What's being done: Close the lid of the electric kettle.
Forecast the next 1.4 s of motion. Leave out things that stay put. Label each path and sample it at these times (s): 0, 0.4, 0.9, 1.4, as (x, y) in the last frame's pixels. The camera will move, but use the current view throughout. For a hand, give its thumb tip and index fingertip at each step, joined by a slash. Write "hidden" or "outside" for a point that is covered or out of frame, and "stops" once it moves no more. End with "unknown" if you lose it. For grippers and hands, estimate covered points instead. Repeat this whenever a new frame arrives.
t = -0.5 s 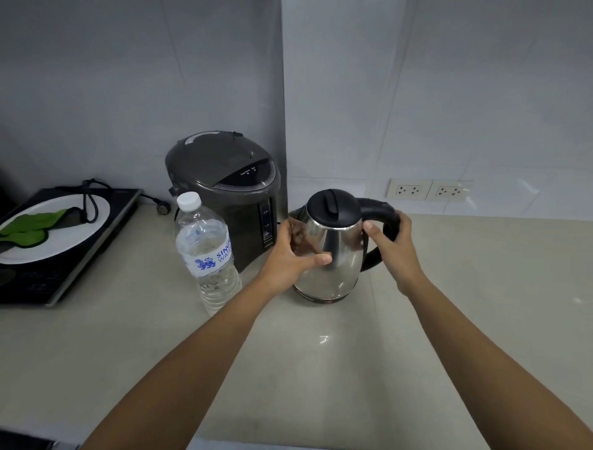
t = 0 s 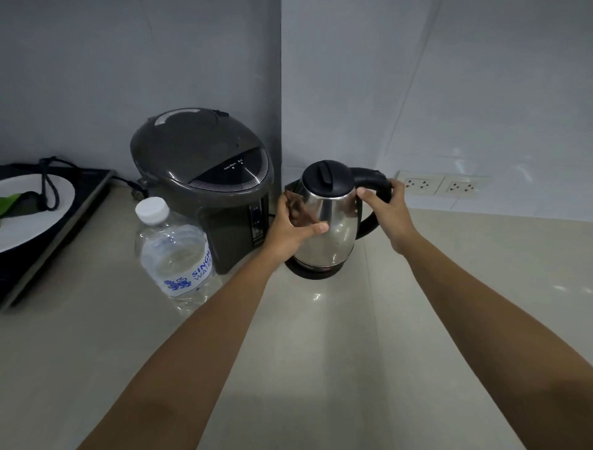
right hand: (359, 190)/(379, 182) (353, 193)/(368, 185) (375, 180)/(365, 189) (367, 175)/(365, 190)

